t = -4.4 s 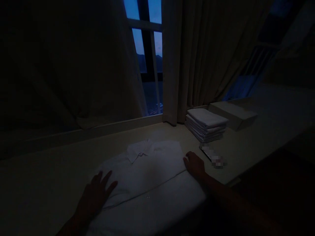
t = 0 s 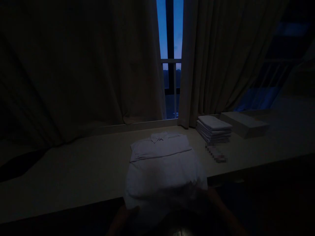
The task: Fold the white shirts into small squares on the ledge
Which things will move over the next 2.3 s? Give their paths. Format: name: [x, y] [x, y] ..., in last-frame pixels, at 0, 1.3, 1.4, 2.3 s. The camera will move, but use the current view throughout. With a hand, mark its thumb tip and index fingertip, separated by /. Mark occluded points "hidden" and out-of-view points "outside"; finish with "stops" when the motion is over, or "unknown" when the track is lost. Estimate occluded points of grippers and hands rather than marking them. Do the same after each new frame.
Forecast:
white collared shirt: [164, 174] [170, 189] stops
right hand: [198, 188]/[198, 188] [238, 232]/[227, 212] [239, 235]/[228, 221] [243, 231]/[233, 218]

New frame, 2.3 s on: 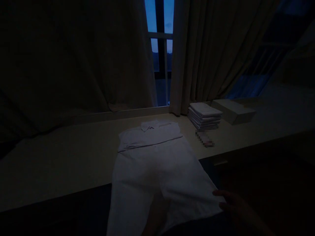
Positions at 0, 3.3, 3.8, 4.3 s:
white collared shirt: [158, 176] [151, 143] [151, 143] [152, 147]
left hand: [172, 197]/[169, 193] [120, 128]/[119, 130] [115, 152]/[114, 156] [115, 160]/[115, 165]
right hand: [222, 204]/[215, 194] [177, 122]/[177, 120] [187, 133]/[187, 133] [187, 141]/[187, 144]

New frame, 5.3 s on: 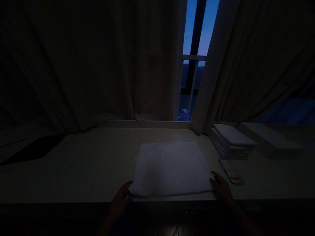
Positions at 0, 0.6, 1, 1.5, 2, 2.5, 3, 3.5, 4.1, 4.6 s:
left hand: [134, 195]/[132, 182] [134, 189]/[130, 184] [136, 184]/[132, 189] [135, 182]/[132, 180] [169, 182]/[169, 170] [153, 178]/[149, 168] [152, 177]/[150, 167] [152, 177]/[149, 167] [134, 188]/[130, 187] [130, 192]/[130, 198]
right hand: [212, 179]/[212, 173] [217, 181]/[217, 176] [213, 179]/[213, 177] [210, 173]/[211, 168] [177, 178]/[176, 167] [189, 170]/[190, 162] [166, 187]/[167, 173] [202, 181]/[203, 170] stops

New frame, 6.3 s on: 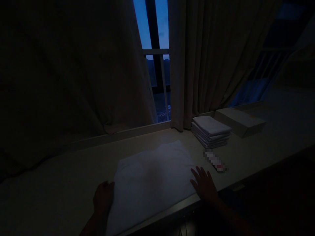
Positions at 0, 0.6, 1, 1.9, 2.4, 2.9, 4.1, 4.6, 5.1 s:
left hand: [113, 183]/[108, 183] [131, 210]/[123, 196] [120, 218]/[121, 201] [119, 219]/[116, 202] [119, 219]/[116, 202] [118, 217]/[116, 201] [154, 206]/[155, 189] stops
right hand: [192, 181]/[192, 170] [188, 181]/[188, 171] outside/[118, 213] [114, 177]/[117, 168] [113, 186]/[116, 174] [174, 165]/[174, 157] [147, 155]/[151, 148] [136, 161]/[140, 153] [163, 154]/[165, 147]

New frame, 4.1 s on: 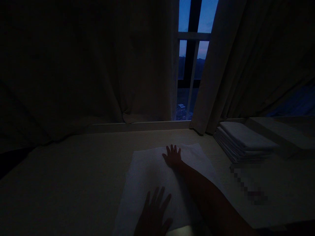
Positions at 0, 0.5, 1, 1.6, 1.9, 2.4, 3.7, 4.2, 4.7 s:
right hand: [163, 153]/[168, 147] [151, 158]/[156, 149] [181, 156]/[183, 148] [199, 159]/[201, 152] [198, 175]/[198, 162] [209, 175]/[207, 168] [207, 200]/[209, 183] [206, 199]/[208, 183] [207, 199]/[214, 183]

